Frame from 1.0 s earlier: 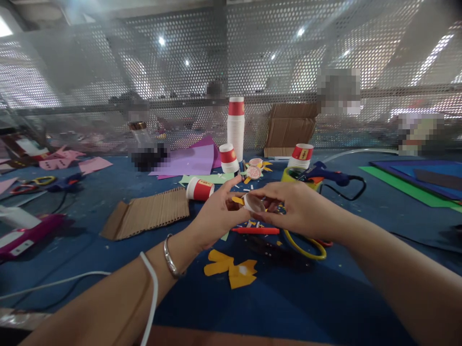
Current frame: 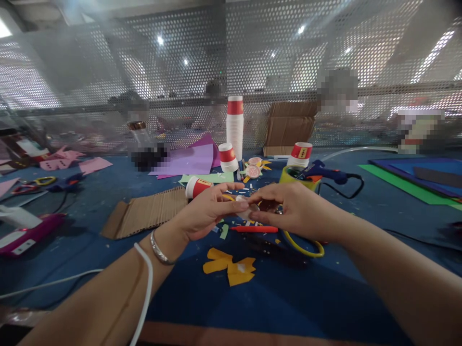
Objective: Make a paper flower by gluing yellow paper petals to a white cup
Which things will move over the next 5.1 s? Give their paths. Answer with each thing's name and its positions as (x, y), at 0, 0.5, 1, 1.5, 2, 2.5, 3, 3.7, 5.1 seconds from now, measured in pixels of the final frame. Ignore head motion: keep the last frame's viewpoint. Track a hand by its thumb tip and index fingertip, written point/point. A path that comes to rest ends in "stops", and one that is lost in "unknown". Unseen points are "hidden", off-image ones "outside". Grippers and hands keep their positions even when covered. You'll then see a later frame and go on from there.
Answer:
white paper cup base with yellow petal: (243, 205) (243, 201) (241, 197) (243, 196) (245, 197) (243, 196) (242, 194) (245, 189) (228, 183)
left hand: (251, 205)/(245, 186) (254, 204)/(245, 181) (253, 197)/(242, 187) (254, 194)/(252, 193) (256, 202)/(254, 196) (251, 202)/(254, 196) (242, 199)/(238, 208) (249, 196)/(253, 181) (235, 185)/(233, 177)
right hand: (250, 214)/(244, 213) (253, 209)/(247, 210) (252, 203)/(247, 204) (254, 203)/(251, 208) (253, 201)/(252, 210) (250, 204)/(251, 207) (246, 205)/(250, 210) (253, 200)/(251, 202) (258, 187)/(253, 187)

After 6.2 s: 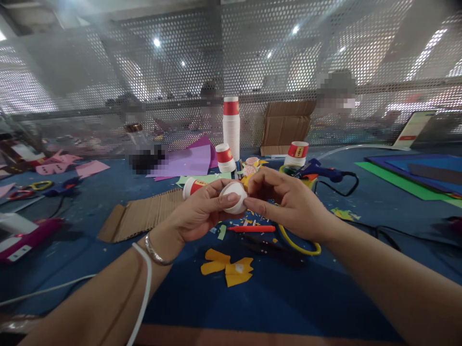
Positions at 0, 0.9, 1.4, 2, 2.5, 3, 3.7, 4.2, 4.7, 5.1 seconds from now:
white paper cup base with yellow petal: (233, 198) (232, 198) (233, 198) (243, 184) (238, 185) (246, 196) (242, 195) (241, 196) (244, 183) (243, 187)
left hand: (241, 197)/(240, 189) (252, 212)/(241, 181) (250, 210)/(236, 170) (248, 200)/(224, 167) (245, 203)/(229, 177) (253, 214)/(245, 179) (257, 213)/(244, 191) (256, 213)/(249, 195) (242, 198)/(244, 202) (243, 198)/(250, 186)
right hand: (246, 202)/(254, 199) (251, 205)/(252, 198) (246, 201)/(246, 183) (245, 189)/(248, 188) (245, 191)/(251, 180) (245, 194)/(250, 190) (246, 199)/(248, 194) (241, 200)/(246, 189) (254, 186)/(254, 179) (249, 190)/(251, 185)

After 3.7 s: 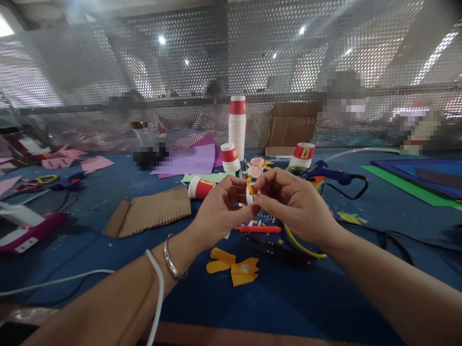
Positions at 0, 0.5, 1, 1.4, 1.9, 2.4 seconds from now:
white paper cup base with yellow petal: (251, 194) (250, 195) (253, 182) (253, 185) (251, 200) (257, 214)
yellow paper petal: hidden hidden hidden hidden (262, 221) (262, 234)
left hand: (266, 213)/(252, 189) (264, 212)/(257, 194) (250, 197)/(252, 201) (251, 196)/(260, 185) (259, 199)/(253, 192) (259, 213)/(254, 205)
right hand: (255, 198)/(257, 193) (251, 198)/(256, 188) (263, 185)/(263, 178) (258, 189)/(260, 184) (255, 186)/(257, 189) (251, 189)/(257, 197)

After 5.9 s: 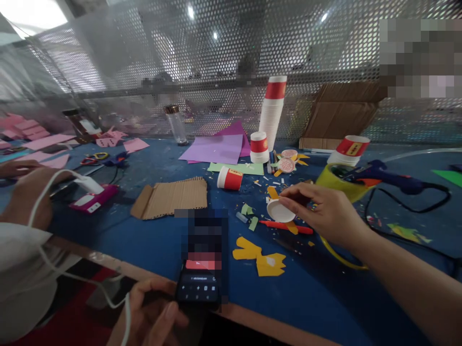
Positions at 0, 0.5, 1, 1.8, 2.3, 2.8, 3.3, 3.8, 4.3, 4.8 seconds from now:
white paper cup base with yellow petal: (281, 210) (281, 210) (281, 210) (278, 209) (277, 209) (282, 206) (293, 201) (267, 174) (264, 177) (260, 175)
black smartphone: hidden hidden (171, 198) (180, 141) stops
yellow paper petal: (292, 228) (292, 228) (294, 227) (290, 223) (287, 222) (294, 224) (304, 221) (284, 186) stops
right hand: (281, 198)/(280, 201) (282, 198)/(280, 202) (282, 198)/(282, 204) (281, 197)/(279, 200) (279, 199)/(277, 201) (284, 195)/(281, 198) (294, 186)/(290, 190) (284, 190)/(292, 203) stops

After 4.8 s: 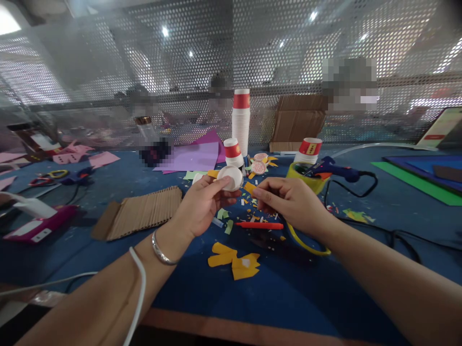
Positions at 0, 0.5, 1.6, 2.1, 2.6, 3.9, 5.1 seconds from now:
white paper cup base with yellow petal: (230, 179) (230, 179) (232, 184) (233, 186) (231, 185) (234, 186) (238, 189)
yellow paper petal: (250, 188) (251, 187) (251, 193) (252, 195) (252, 195) (256, 195) (257, 197)
left hand: (232, 176)/(232, 176) (227, 173)/(232, 176) (231, 174)/(236, 177) (226, 173)/(234, 173) (221, 177)/(232, 176) (227, 180)/(235, 175) (235, 182)/(244, 179)

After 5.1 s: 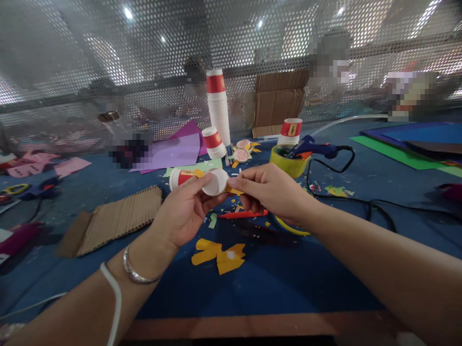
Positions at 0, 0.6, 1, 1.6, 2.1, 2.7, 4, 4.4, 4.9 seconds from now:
white paper cup base with yellow petal: (215, 183) (214, 181) (214, 181) (214, 181) (214, 181) (212, 179) (226, 181) (224, 179) (221, 179)
left hand: (211, 175)/(219, 171) (211, 177)/(220, 172) (211, 176)/(218, 170) (206, 170)/(218, 169) (203, 170)/(215, 165) (219, 172)/(218, 169) (224, 182)/(229, 170) (224, 182)/(226, 170) (225, 185)/(221, 172)
right hand: (227, 181)/(242, 203) (228, 183)/(236, 201) (227, 182)/(234, 202) (226, 181)/(240, 203) (227, 178)/(238, 204) (224, 171)/(235, 198) (223, 189)/(223, 177) (224, 187)/(225, 177) (231, 183)/(234, 190)

